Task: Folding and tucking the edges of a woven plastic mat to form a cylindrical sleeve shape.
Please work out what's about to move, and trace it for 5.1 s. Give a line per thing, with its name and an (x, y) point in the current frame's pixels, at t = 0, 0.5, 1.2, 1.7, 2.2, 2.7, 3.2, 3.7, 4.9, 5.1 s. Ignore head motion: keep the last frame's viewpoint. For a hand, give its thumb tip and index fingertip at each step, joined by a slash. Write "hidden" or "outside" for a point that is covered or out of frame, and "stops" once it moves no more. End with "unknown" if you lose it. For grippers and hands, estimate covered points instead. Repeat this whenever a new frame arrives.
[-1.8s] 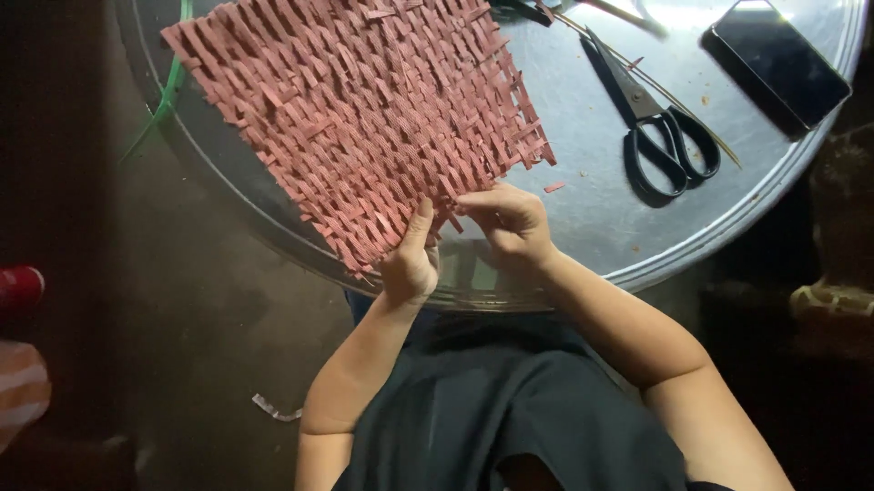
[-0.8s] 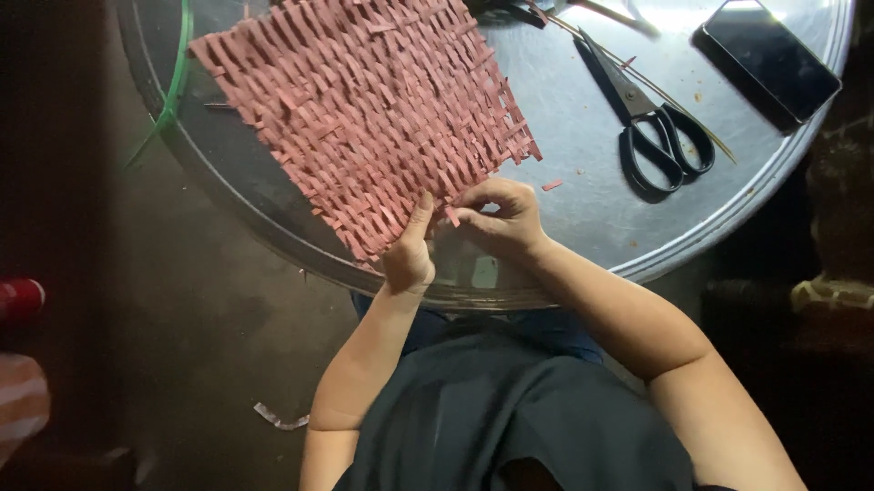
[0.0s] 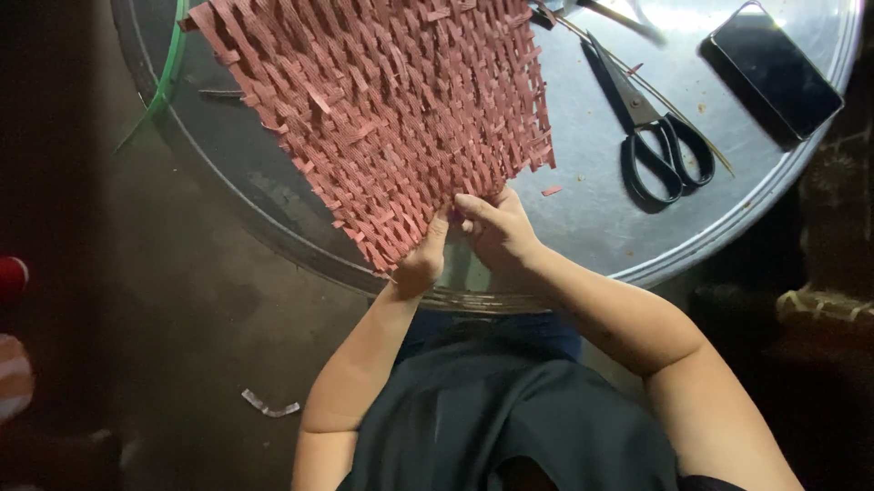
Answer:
pink woven plastic mat: (389, 100) (380, 92) (399, 101) (414, 141) (418, 130) (416, 136) (437, 124) (426, 125) (423, 156) (407, 157)
left hand: (452, 208)/(445, 199) (444, 204)/(403, 172) (442, 231)/(402, 208) (418, 235)/(376, 208) (460, 246)/(425, 219) (454, 252)/(460, 245) (493, 243)/(484, 239) (470, 234)/(451, 266) (481, 260)/(443, 237) (465, 266)/(442, 246)
right hand: (456, 200)/(460, 190) (455, 195)/(458, 188) (467, 221)/(474, 202) (473, 265)/(462, 218) (474, 254)/(470, 207) (464, 246)/(477, 221) (501, 226)/(520, 241) (486, 242)/(484, 238) (488, 257)/(495, 250) (475, 266)/(479, 257)

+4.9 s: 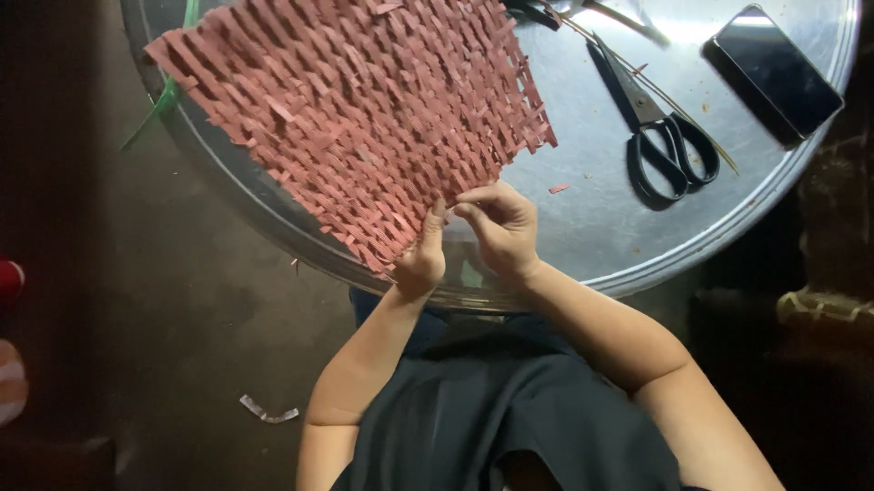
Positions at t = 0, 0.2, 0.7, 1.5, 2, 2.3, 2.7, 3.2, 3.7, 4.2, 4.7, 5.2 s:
pink woven plastic mat: (371, 108) (359, 113) (371, 131) (376, 114) (392, 116) (376, 108) (381, 107) (385, 140) (388, 138) (360, 90) (397, 115) (370, 146)
left hand: (446, 205)/(404, 186) (436, 218)/(410, 201) (429, 210)/(420, 196) (449, 205)/(434, 187) (455, 205)/(441, 184) (451, 204)/(439, 188) (455, 197)/(444, 182) (467, 220)/(456, 205) (467, 210)/(457, 193) (445, 206)/(428, 192) (479, 205)/(472, 195) (452, 231)/(446, 217)
right hand: (455, 203)/(460, 195) (443, 214)/(446, 204) (445, 214)/(454, 215) (457, 204)/(463, 207) (466, 201)/(468, 206) (468, 200)/(499, 194) (468, 201)/(498, 176) (475, 215)/(503, 167) (478, 204)/(505, 161) (460, 203)/(474, 138) (485, 213)/(500, 158) (457, 231)/(478, 224)

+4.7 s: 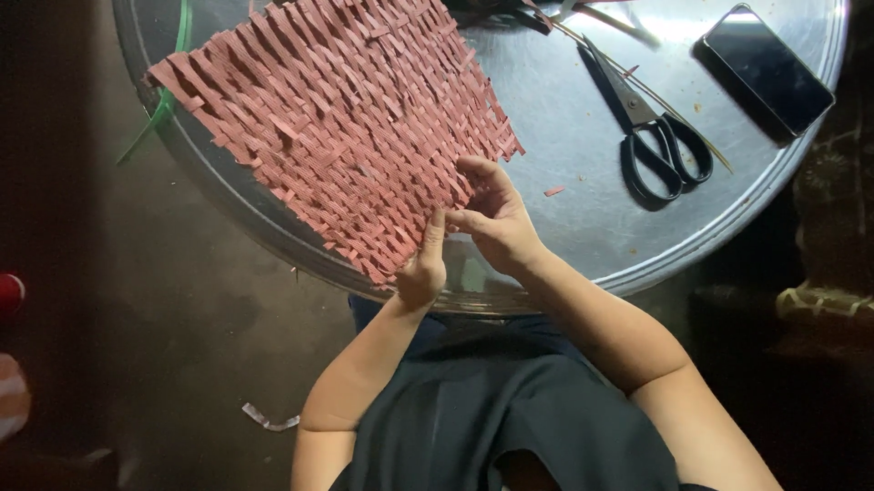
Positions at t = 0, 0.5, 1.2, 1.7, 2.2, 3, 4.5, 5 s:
pink woven plastic mat: (347, 123) (333, 157) (335, 160) (343, 171) (327, 144) (282, 139) (358, 164) (372, 115)
left hand: (435, 207)/(425, 196) (417, 238)/(412, 225) (424, 233)/(424, 236) (429, 254)/(421, 240) (412, 245)/(417, 230) (369, 246)/(365, 229) (416, 322)/(388, 273) (394, 210)/(385, 206)
right hand: (445, 217)/(458, 162) (425, 239)/(448, 232) (436, 237)/(465, 185) (435, 247)/(467, 198) (422, 235)/(458, 187) (382, 224)/(370, 218) (435, 247)/(430, 256) (468, 189)/(462, 197)

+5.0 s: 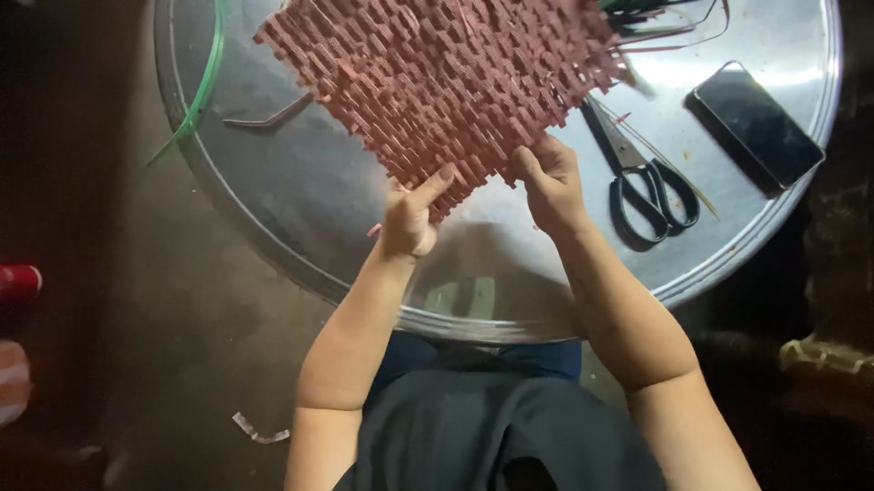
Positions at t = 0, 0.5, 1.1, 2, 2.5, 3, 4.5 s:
pink woven plastic mat: (444, 63) (415, 84) (350, 50) (388, 56) (405, 54) (428, 83) (430, 55)
left hand: (458, 149)/(449, 146) (426, 161)/(400, 135) (377, 156)/(337, 122) (413, 146)/(389, 122) (428, 139)/(400, 113) (459, 162)/(452, 148) (468, 157)/(454, 141)
right hand: (517, 152)/(510, 160) (485, 178)/(487, 165) (407, 178)/(402, 187) (487, 165)/(471, 160) (487, 157)/(475, 152) (489, 149)/(478, 155) (492, 148)/(496, 161)

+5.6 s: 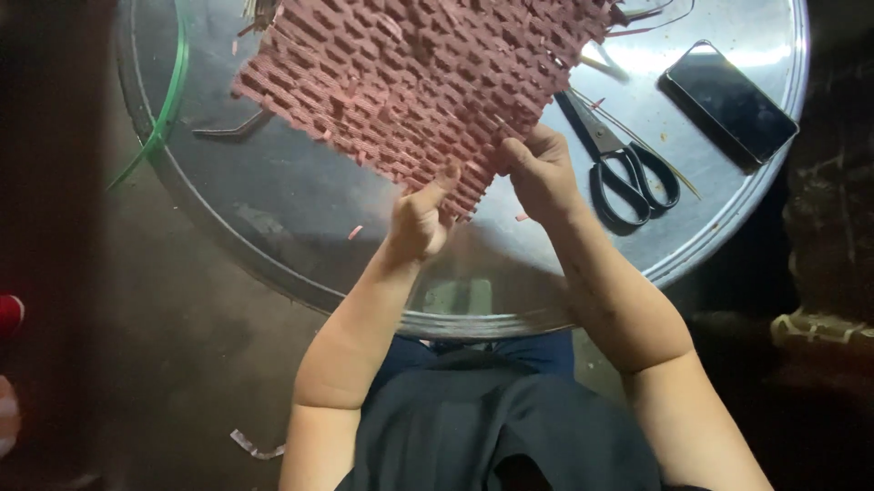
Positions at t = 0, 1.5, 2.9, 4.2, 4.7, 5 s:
pink woven plastic mat: (423, 71) (395, 70) (396, 70) (391, 76) (413, 70) (402, 74)
left hand: (458, 147)/(459, 141) (447, 189)/(447, 172) (447, 192)/(437, 174) (436, 195)/(449, 178) (452, 160)/(447, 142) (449, 174)/(454, 166)

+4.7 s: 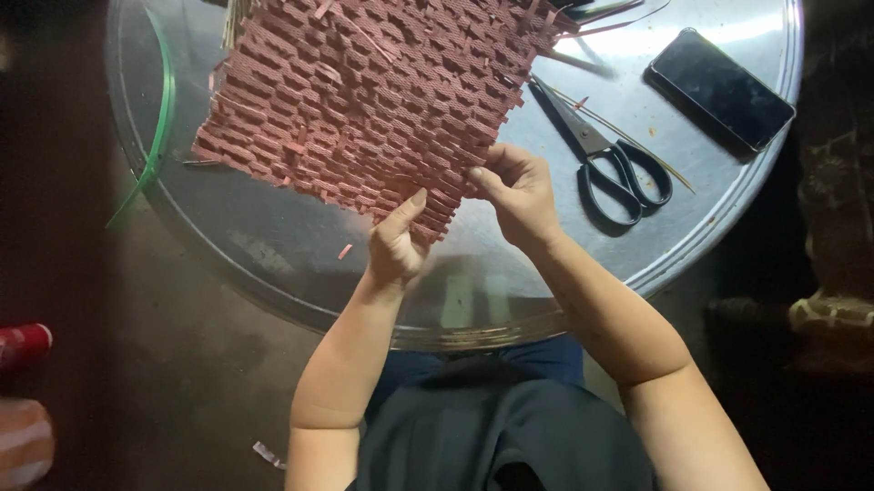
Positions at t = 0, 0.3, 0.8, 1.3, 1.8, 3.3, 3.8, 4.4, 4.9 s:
pink woven plastic mat: (382, 93) (372, 98) (372, 97) (377, 92) (364, 101) (358, 114) (361, 104) (366, 94) (367, 93)
left hand: (427, 180)/(421, 162) (426, 194)/(430, 186) (439, 210)/(431, 188) (432, 205)/(434, 191) (433, 205)/(436, 190) (438, 225)/(451, 212) (432, 212)/(437, 197) (434, 198)/(437, 179) (428, 191)/(429, 193)
right hand: (470, 167)/(468, 159) (470, 170)/(470, 162) (471, 169)/(476, 166) (469, 172)/(474, 172) (463, 165)/(470, 157) (470, 173)/(479, 172) (461, 173)/(464, 170) (460, 178)/(462, 174) (465, 182)/(468, 183)

